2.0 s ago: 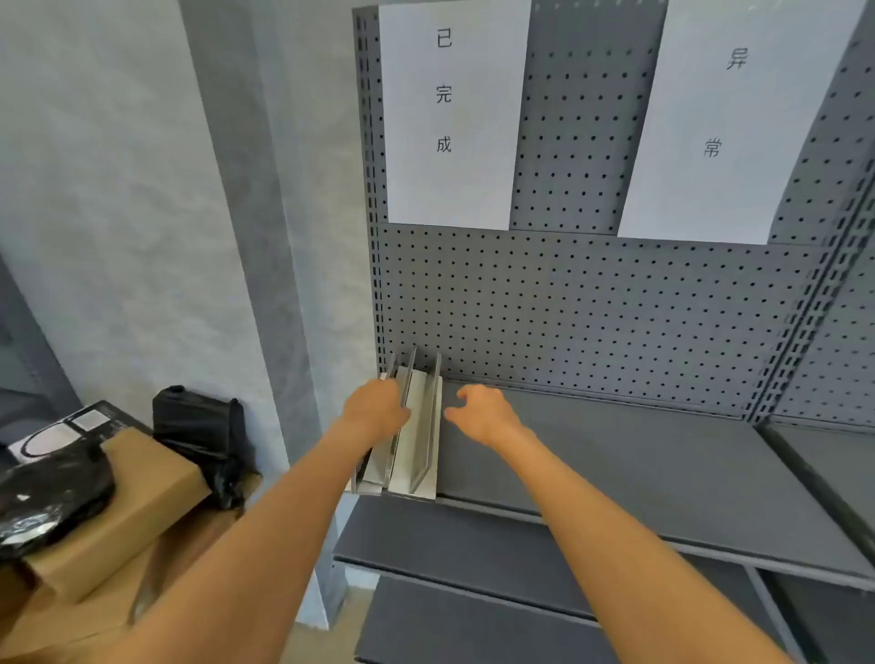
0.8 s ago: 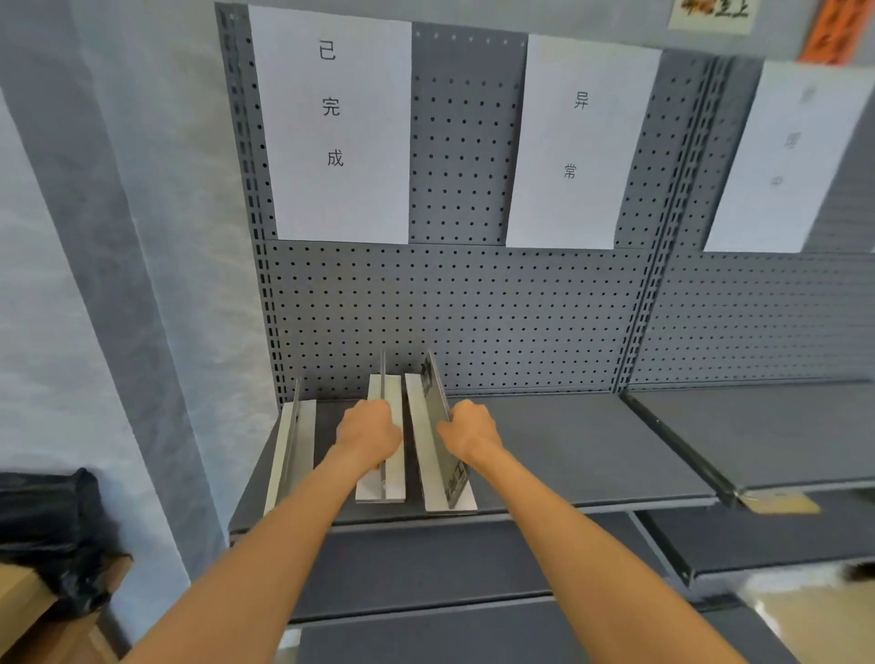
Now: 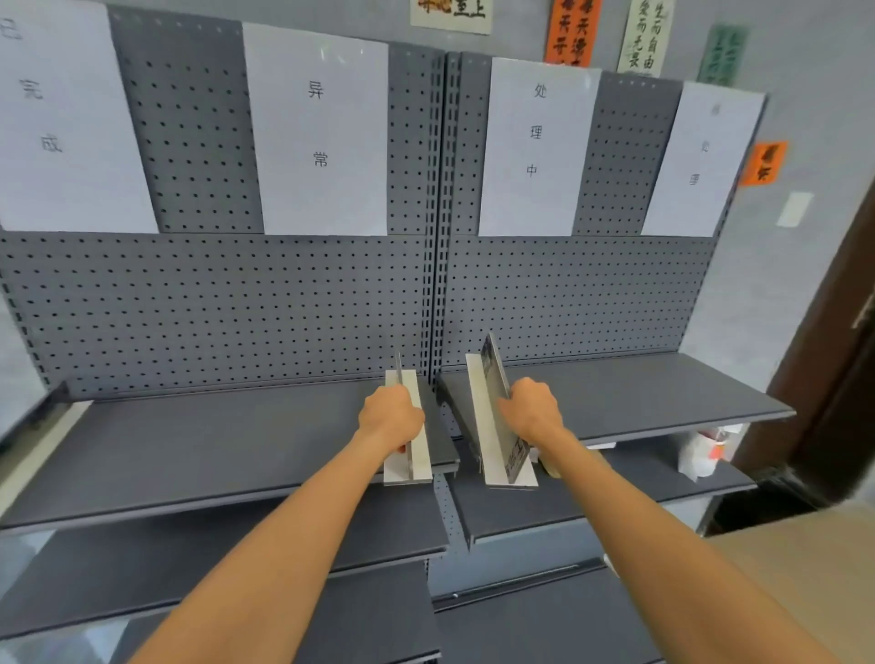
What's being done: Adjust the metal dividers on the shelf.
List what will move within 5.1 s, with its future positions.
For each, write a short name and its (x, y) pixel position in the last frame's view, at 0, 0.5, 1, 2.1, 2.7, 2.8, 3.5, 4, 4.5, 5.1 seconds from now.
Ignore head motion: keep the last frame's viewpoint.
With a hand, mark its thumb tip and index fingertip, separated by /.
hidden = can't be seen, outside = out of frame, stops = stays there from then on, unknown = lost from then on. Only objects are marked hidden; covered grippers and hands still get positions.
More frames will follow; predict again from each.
metal shelf divider: (405, 424) (454, 412) (452, 413) (448, 405) stops
metal shelf divider: (500, 413) (535, 405) (522, 390) (620, 384) (610, 401) (607, 402) (609, 397) (610, 363) stops
left hand: (400, 414)/(403, 419) (451, 407)/(457, 413) (462, 397)/(444, 386) (536, 391)/(527, 390) (540, 396)/(532, 396) (540, 396)/(532, 396) (535, 374)/(522, 365) (378, 408)/(356, 389) (111, 510)/(85, 490) outside
right hand: (507, 401)/(516, 412) (548, 393)/(555, 403) (530, 373)/(534, 380) (642, 364)/(657, 367) (647, 380)/(663, 382) (646, 379)/(659, 385) (628, 355)/(624, 338) (492, 369)/(479, 342) (317, 403)/(303, 376) (164, 389)/(158, 370)

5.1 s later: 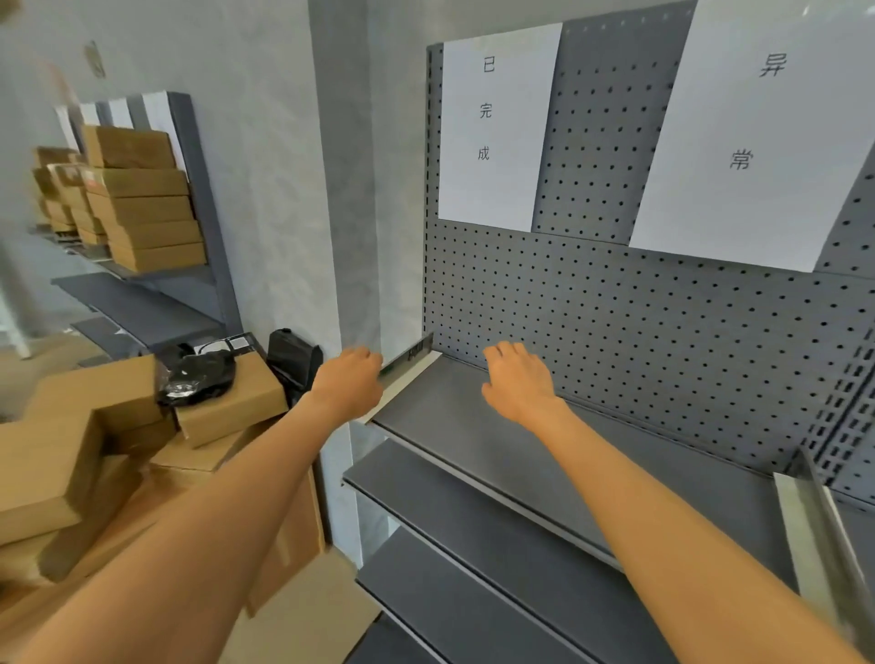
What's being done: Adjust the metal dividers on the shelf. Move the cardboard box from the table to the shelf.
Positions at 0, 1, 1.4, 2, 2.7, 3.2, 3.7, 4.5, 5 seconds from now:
metal shelf divider: (402, 378) (371, 380) (382, 381) (470, 418) (484, 424) (480, 421) (468, 411) hidden hidden
left hand: (373, 376)/(373, 363) (346, 345)/(352, 339) (360, 350)/(367, 345) (420, 374)/(426, 368) (421, 376)/(429, 369) (416, 364)/(423, 356) (352, 317)/(356, 304) (122, 338)/(116, 330) outside
right hand: (489, 375)/(490, 356) (380, 363)/(382, 372) (404, 372)/(395, 374) (498, 408)/(490, 407) (514, 417)/(505, 413) (505, 386)/(513, 392) (415, 318)/(425, 284) (208, 323)/(213, 305) (100, 391)/(102, 373)

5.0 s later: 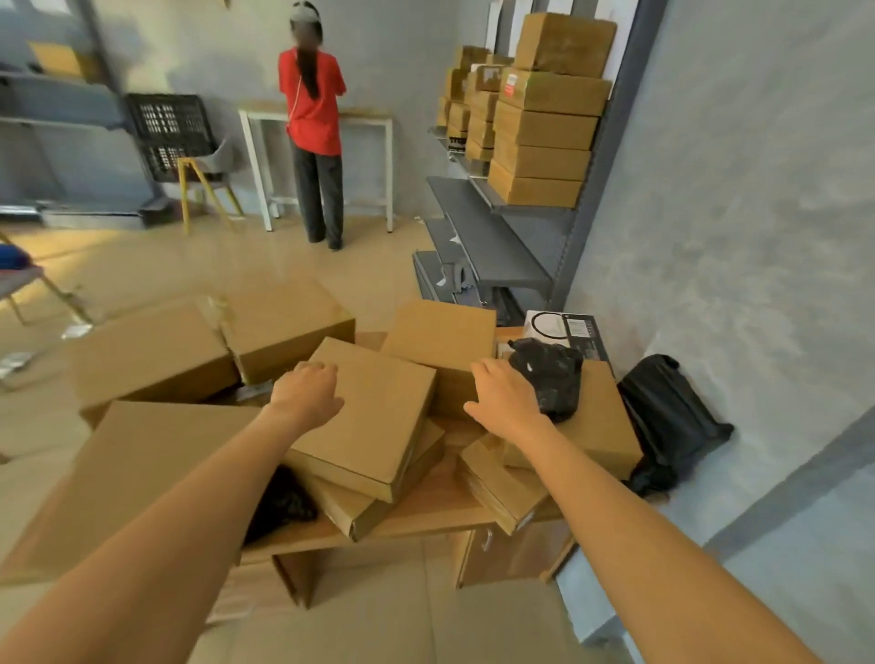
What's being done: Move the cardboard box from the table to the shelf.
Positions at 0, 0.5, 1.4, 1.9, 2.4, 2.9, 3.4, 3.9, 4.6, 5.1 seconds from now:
cardboard box with 处理中 sticker: (362, 413) (362, 413) (335, 416) (356, 360) (350, 345) (302, 337) (412, 199) (484, 228) hidden hidden
left hand: (344, 391)/(335, 367) (261, 440)/(259, 426) (275, 432)/(270, 381) (301, 355)/(282, 278) (296, 303)/(285, 236) (280, 245)/(273, 185) (294, 242)/(296, 214) (350, 262)/(367, 247) unknown
right hand: (464, 396)/(472, 367) (392, 476)/(416, 437) (389, 434)/(417, 415) (455, 306)/(464, 326) (469, 272)/(488, 292) (390, 344)/(443, 274) (517, 267)/(526, 285) (623, 329)/(604, 332) unknown

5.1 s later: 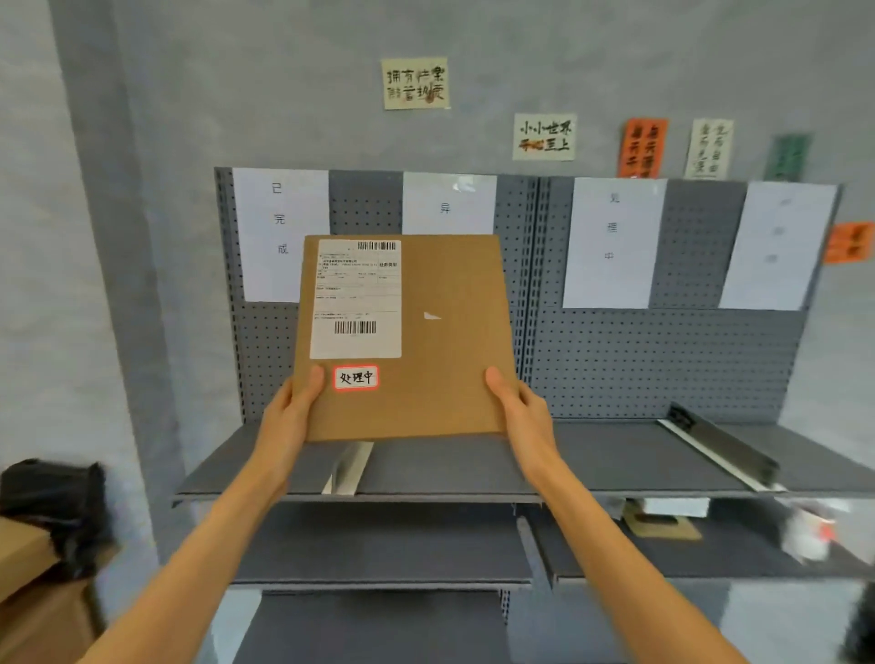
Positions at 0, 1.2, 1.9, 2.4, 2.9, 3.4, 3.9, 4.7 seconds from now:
cardboard box with 处理中 sticker: (405, 337) (600, 351) (636, 404) (624, 425) (621, 425) (623, 430) (623, 430) hidden
left hand: (320, 367)/(325, 368) (538, 369)/(514, 371) (585, 407)/(578, 413) (572, 421)/(567, 434) (568, 421)/(559, 432) (533, 404)/(514, 390) (316, 488)/(295, 459) unknown
right hand: (486, 368)/(484, 374) (663, 370)/(664, 382) (678, 408)/(670, 419) (665, 423)/(660, 440) (661, 418)/(661, 430) (615, 399)/(612, 371) (449, 442)/(439, 400) outside

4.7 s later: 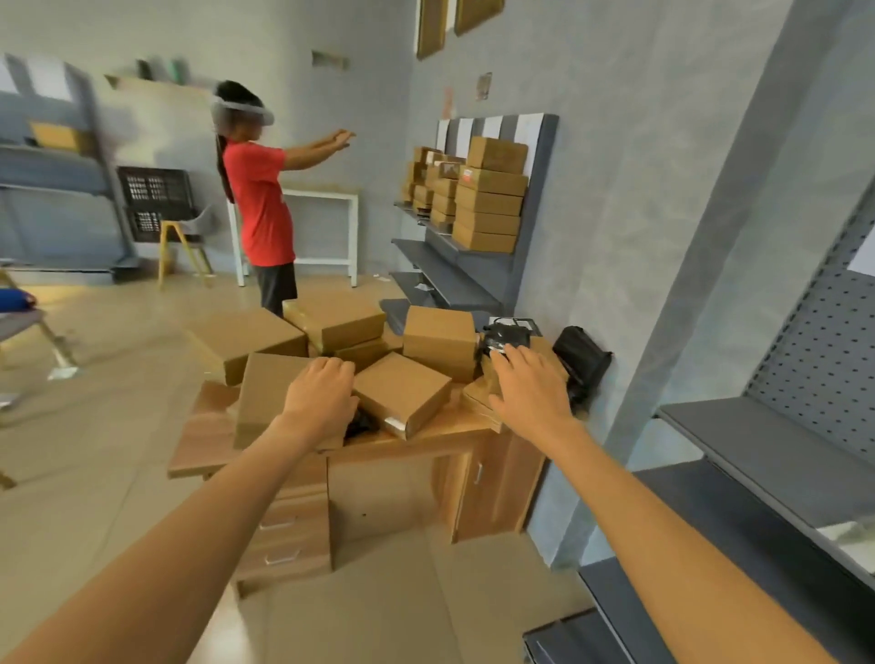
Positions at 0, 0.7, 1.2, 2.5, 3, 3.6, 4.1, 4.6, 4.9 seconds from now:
cardboard box with 待处理 sticker: (283, 398) (283, 398) (283, 398) (302, 349) (323, 338) (338, 340) (352, 307) (356, 287) (361, 308)
left hand: (359, 387)/(355, 364) (256, 393)/(245, 374) (245, 417)/(231, 403) (255, 329)/(254, 330) (287, 294)/(269, 304) (335, 331)/(315, 281) (324, 282)/(299, 277) (314, 273)/(302, 277) (321, 251)/(296, 243)
right hand: (491, 390)/(495, 349) (375, 373)/(375, 345) (353, 406)/(358, 384) (339, 334)/(349, 327) (365, 294)/(365, 304) (374, 280)/(378, 296) (396, 293)/(427, 284) (408, 290)/(411, 294) (415, 292)/(421, 292)

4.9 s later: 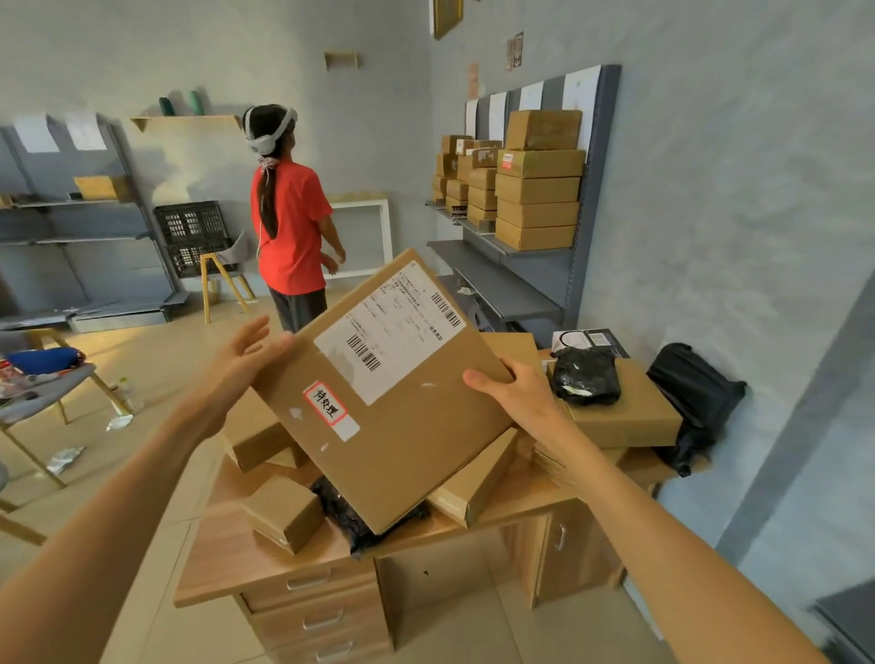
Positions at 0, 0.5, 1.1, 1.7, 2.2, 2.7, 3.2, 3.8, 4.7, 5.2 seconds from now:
cardboard box with 待处理 sticker: (386, 387) (412, 365) (490, 306) outside hidden hidden hidden hidden hidden hidden
left hand: (305, 332)/(277, 313) (334, 340)/(336, 345) (393, 324)/(416, 332) (708, 480)/(725, 426) unknown
right hand: (461, 370)/(471, 360) (494, 327)/(537, 293) (549, 370)/(581, 358) outside unknown

